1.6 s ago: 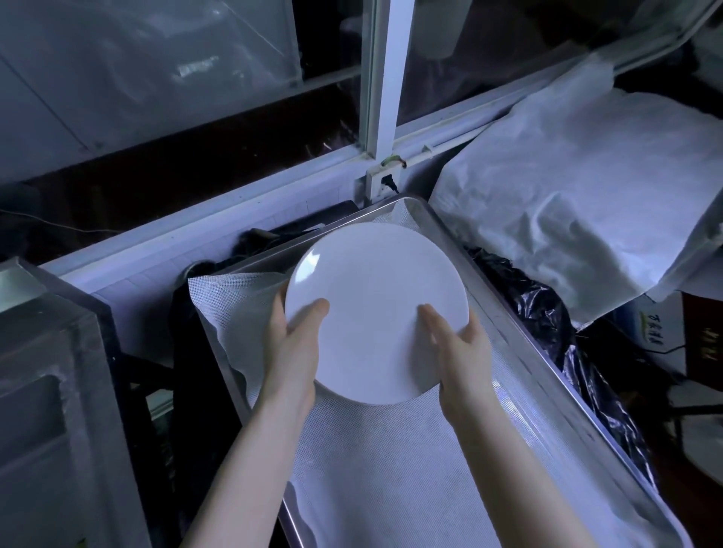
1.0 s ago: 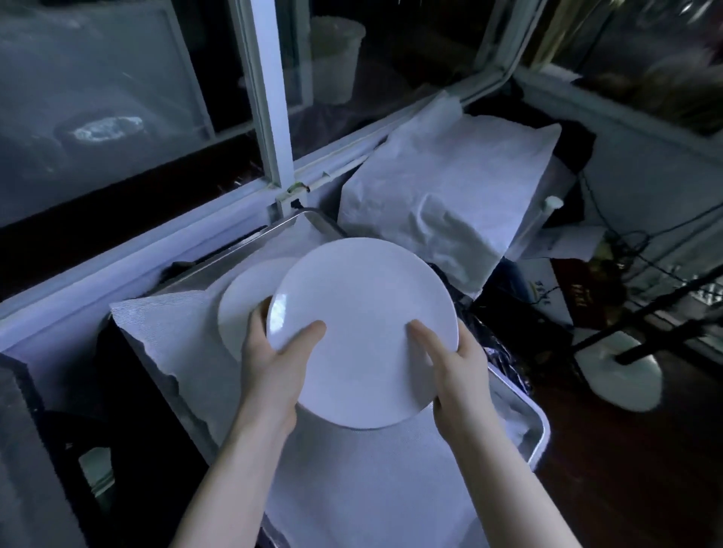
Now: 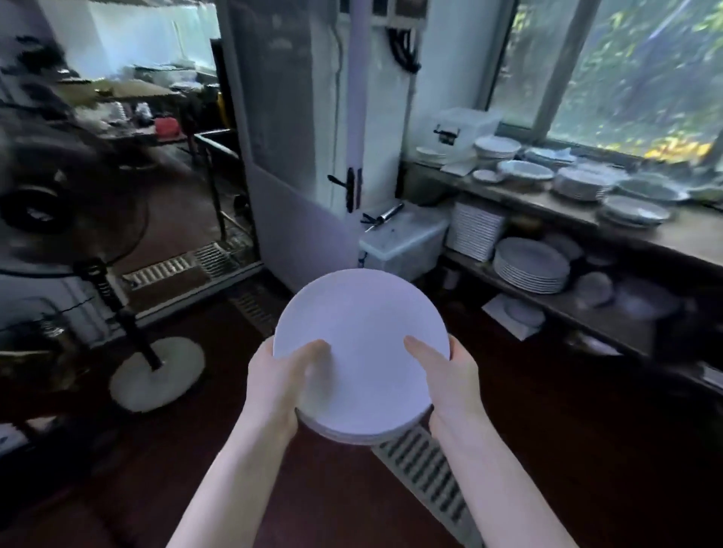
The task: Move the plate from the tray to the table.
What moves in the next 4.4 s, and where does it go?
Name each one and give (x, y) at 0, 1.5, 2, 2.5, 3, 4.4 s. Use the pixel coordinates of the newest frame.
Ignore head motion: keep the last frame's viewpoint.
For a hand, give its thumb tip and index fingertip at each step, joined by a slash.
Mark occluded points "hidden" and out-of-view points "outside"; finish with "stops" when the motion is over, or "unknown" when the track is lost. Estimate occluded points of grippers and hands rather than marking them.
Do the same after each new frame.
stack of small white plates: (361, 354) outside outside outside outside outside
left hand: (324, 345)/(312, 333) (706, 223)/(695, 222) (722, 215)/(708, 215) outside/(714, 229) outside/(705, 231) outside
right hand: (403, 340)/(413, 331) outside outside outside outside outside

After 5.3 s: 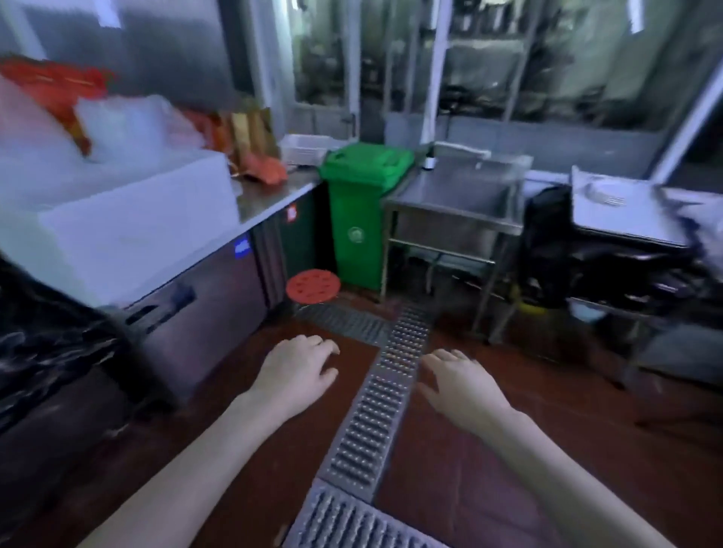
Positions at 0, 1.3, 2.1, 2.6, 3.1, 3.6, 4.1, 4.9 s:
stack of small white plates: (608, 191) (608, 191) (608, 191) (608, 191) (618, 196) (629, 194) (676, 190) outside
left hand: (338, 365)/(341, 347) (630, 187)/(635, 183) (628, 181)/(627, 179) (614, 192)/(605, 181) (617, 189)/(600, 185) (627, 189)/(615, 191) (667, 187)/(661, 190) outside
right hand: (414, 379)/(414, 355) (676, 206)/(677, 200) (662, 188)/(663, 185) (640, 193)/(645, 188) (626, 195)/(639, 193) (638, 191)/(646, 197) (695, 188)/(705, 192) outside

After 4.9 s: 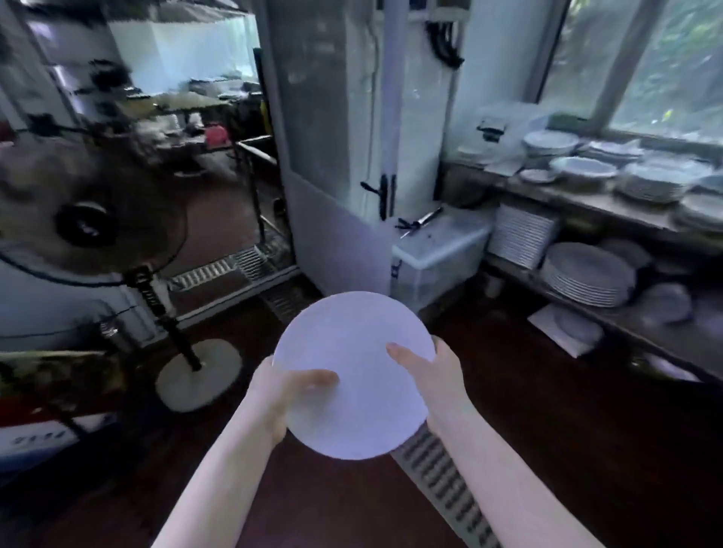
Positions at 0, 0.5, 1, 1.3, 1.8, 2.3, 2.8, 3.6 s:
stack of small white plates: (355, 375) (687, 363) outside outside outside outside outside outside
left hand: (339, 378)/(324, 355) (679, 345)/(663, 334) outside outside outside outside outside outside
right hand: (386, 345)/(404, 340) outside outside outside outside outside outside outside

